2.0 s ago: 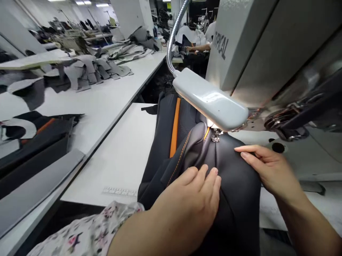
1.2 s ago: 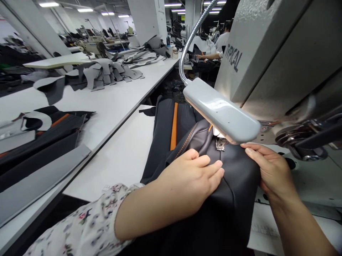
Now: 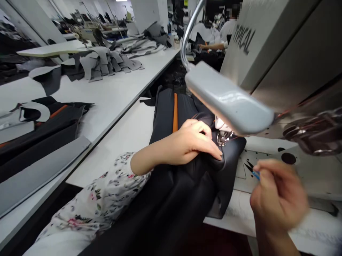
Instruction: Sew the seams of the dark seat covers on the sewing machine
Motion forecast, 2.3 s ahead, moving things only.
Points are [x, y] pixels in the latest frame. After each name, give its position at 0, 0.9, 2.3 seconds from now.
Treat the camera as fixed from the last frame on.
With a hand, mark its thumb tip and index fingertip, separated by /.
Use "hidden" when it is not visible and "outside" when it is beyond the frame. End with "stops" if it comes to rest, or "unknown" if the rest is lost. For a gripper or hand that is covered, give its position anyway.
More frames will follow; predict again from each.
dark seat cover with orange stripe: [184, 174] [181, 190] [189, 175]
left hand: [200, 144]/[217, 160] [213, 173]/[203, 173] [207, 160]/[219, 163]

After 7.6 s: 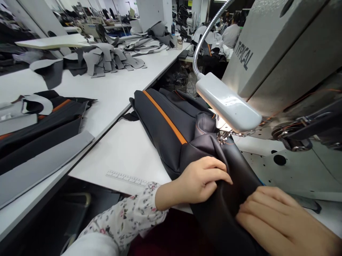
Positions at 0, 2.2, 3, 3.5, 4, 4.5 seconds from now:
dark seat cover with orange stripe: [200, 151] [201, 149] [191, 136] [191, 137] [190, 133] [188, 130]
right hand: [246, 231]/[235, 222] [247, 147]/[236, 147] [237, 197]/[215, 186] [235, 189]/[215, 180] [233, 178]/[220, 171] [230, 171]/[220, 165]

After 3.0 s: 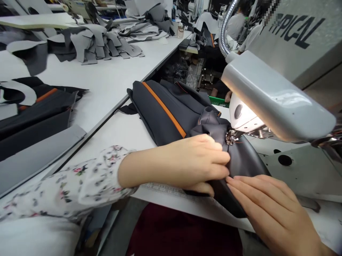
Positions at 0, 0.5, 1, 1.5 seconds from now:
dark seat cover with orange stripe: [198, 135] [198, 137] [197, 132] [194, 129]
left hand: [217, 188]/[218, 176] [219, 170]/[218, 173] [219, 162]/[215, 168] [219, 151]/[218, 157]
right hand: [251, 207]/[227, 194] [249, 198]/[229, 188] [247, 185]/[233, 178] [244, 177]/[233, 170]

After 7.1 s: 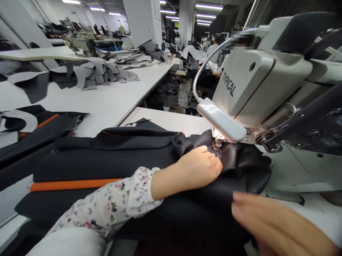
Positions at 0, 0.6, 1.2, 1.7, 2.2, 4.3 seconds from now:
dark seat cover with orange stripe: [155, 174] [158, 180] [160, 180] [157, 178] [161, 173] [157, 173]
left hand: [215, 164]/[213, 165] [212, 158]/[208, 163] [211, 164]/[208, 165] [218, 164]/[211, 166] [201, 156]/[214, 163] [225, 165]/[222, 164]
right hand: [242, 227]/[226, 208] [229, 171]/[218, 163] [232, 167]/[218, 160] [234, 163]/[219, 154] [232, 161]/[218, 155] [237, 161]/[222, 151]

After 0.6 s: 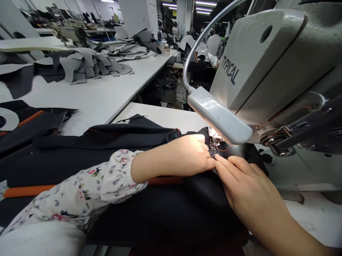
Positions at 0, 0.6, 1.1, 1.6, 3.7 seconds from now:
dark seat cover with orange stripe: [147, 185] [150, 185] [147, 182] [151, 176] [148, 176]
left hand: [209, 159]/[205, 163] [208, 166]/[205, 166] [215, 165]/[208, 167] [197, 156]/[211, 164] [223, 167]/[220, 164]
right hand: [228, 173]/[215, 164] [232, 168]/[216, 160] [234, 164]/[217, 154] [231, 161]/[216, 154] [236, 161]/[220, 150]

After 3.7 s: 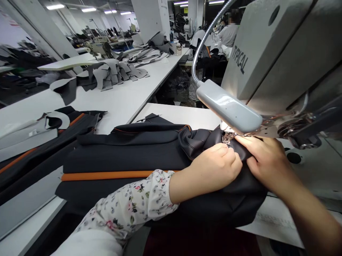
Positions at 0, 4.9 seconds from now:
dark seat cover with orange stripe: [163, 167] [178, 177]
left hand: [237, 163]/[233, 160] [234, 173]/[233, 158]
right hand: [253, 158]/[234, 146] [269, 173]/[249, 165]

